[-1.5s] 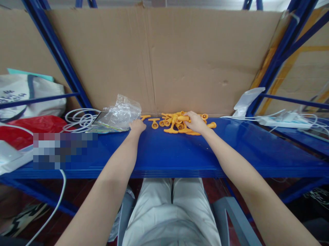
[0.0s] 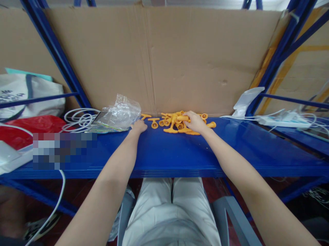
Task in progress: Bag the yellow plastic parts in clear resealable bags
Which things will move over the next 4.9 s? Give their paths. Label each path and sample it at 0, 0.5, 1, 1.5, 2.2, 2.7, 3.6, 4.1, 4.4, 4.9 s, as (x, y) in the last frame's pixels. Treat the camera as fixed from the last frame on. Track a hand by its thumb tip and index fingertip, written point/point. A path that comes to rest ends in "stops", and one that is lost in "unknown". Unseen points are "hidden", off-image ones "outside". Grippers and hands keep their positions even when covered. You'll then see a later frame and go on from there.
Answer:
yellow plastic cap: (184, 118) (183, 118) (183, 119) (183, 118) (205, 119) (219, 120) (212, 116) (208, 114) stops
yellow T-handle corkscrew: (154, 120) (154, 120) (154, 120) (154, 120) (154, 120) (154, 120) (154, 120) (156, 119) (155, 120) (161, 113)
yellow plastic cap: (155, 125) (155, 125) (155, 125) (155, 125) (155, 125) (155, 125) (155, 125) (156, 126) (160, 124) (167, 122)
left hand: (144, 125)/(144, 122) (144, 124)/(145, 120) (143, 124)/(144, 120) (143, 124)/(143, 120) (144, 121)/(146, 118) (145, 122)/(147, 118) (149, 121)/(154, 119) (152, 121)/(156, 121) (158, 124)/(158, 121) (160, 111)/(160, 114)

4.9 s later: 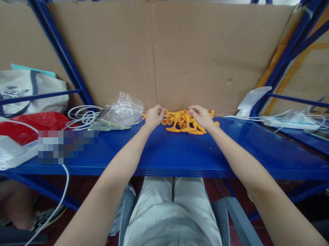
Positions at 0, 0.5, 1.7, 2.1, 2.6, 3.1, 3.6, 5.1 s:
yellow T-handle corkscrew: (164, 111) (175, 111) (173, 112) (169, 111) (169, 110) (173, 113) stops
yellow plastic cap: (170, 121) (180, 117) (183, 113) (182, 114) (182, 113) (183, 114) (184, 114) (187, 116)
left hand: (163, 110)/(163, 112) (177, 115)/(180, 115) (172, 114)/(177, 113) (171, 115)/(176, 114) (171, 115)/(177, 114) (171, 115)/(176, 113) (172, 116)/(178, 114) (172, 118)/(179, 115)
right hand: (189, 109)/(187, 110) (179, 111)/(178, 112) (185, 108)/(186, 113) (184, 111)/(184, 114) (184, 112)/(185, 114) (186, 118)/(184, 111) (184, 116)/(182, 111) (186, 119)/(182, 114)

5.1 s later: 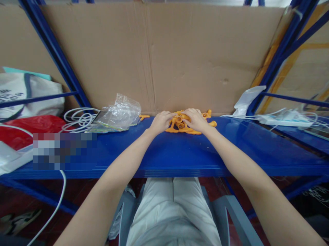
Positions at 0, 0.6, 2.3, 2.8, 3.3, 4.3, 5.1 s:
yellow T-handle corkscrew: (172, 115) (171, 116) (157, 110) (149, 108) (141, 112) (140, 116) (141, 115)
yellow plastic cap: (184, 116) (189, 115) hidden (213, 113) stops
left hand: (169, 118)/(177, 115) (169, 117)/(176, 115) (159, 113)/(164, 111) (151, 110)/(153, 108) (146, 119)/(147, 115) (144, 123)/(148, 116) (144, 121)/(149, 116)

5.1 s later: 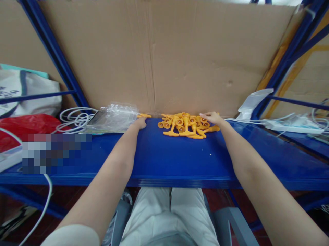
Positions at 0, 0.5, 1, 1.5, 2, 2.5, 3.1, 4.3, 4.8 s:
yellow T-handle corkscrew: hidden hidden (202, 113) (179, 106) (175, 116) (174, 117) (173, 115) (172, 118) (174, 120)
yellow plastic cap: hidden hidden (214, 109) (194, 105) (183, 117) (182, 118) (182, 115) (181, 117) (182, 121)
left hand: (144, 123)/(149, 117) (144, 122)/(147, 120) (144, 122)/(148, 120) (172, 111)/(175, 102) (173, 120)/(177, 118) (174, 120)/(176, 118) (172, 117)/(175, 117) (173, 121)/(176, 121) (174, 123)/(178, 122)
right hand: (200, 114)/(200, 117) (201, 117)/(202, 116) (209, 109)/(211, 108) (193, 105)/(193, 101) (182, 115)/(184, 119) (182, 115)/(186, 120) (184, 115)/(183, 113) (183, 120)/(181, 115) (180, 123)/(178, 121)

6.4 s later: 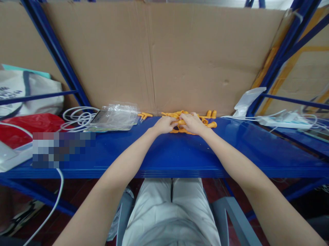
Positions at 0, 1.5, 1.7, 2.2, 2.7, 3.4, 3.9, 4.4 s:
yellow T-handle corkscrew: (173, 122) (172, 122) (173, 123) (172, 122) (170, 124) (168, 126) (165, 126) (160, 126)
yellow plastic cap: (181, 122) (181, 122) (181, 123) (181, 122) (180, 121) (181, 120) (181, 119) (200, 108)
left hand: (176, 123)/(176, 126) (174, 124)/(174, 125) (175, 124)/(174, 125) (177, 123)/(175, 127) (177, 124)/(175, 127) (178, 122)/(175, 126) (178, 120)/(175, 126) (172, 119)/(168, 125)
right hand: (181, 124)/(179, 120) (179, 124)/(178, 122) (180, 124)/(178, 123) (180, 123)/(178, 121) (181, 123)/(178, 120) (185, 120)/(180, 117) (184, 120)/(179, 116) (199, 110)/(199, 107)

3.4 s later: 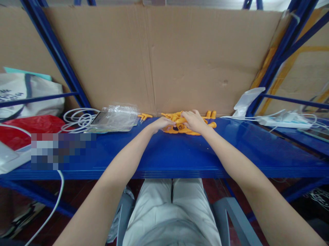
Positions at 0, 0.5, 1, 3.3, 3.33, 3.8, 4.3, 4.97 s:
yellow T-handle corkscrew: (168, 126) (165, 127) (160, 127) (152, 107) (152, 107) (150, 113) (152, 118) (153, 115)
yellow plastic cap: (181, 121) (181, 120) (200, 109) hidden hidden (210, 117) stops
left hand: (178, 123)/(175, 127) (178, 121)/(174, 127) (172, 119)/(168, 125) (156, 116)/(156, 111) (156, 117)/(156, 112) (153, 123)/(154, 117) (152, 123)/(153, 122) (148, 120)/(152, 119)
right hand: (184, 121)/(180, 118) (184, 120)/(179, 117) (199, 111)/(199, 107) unknown

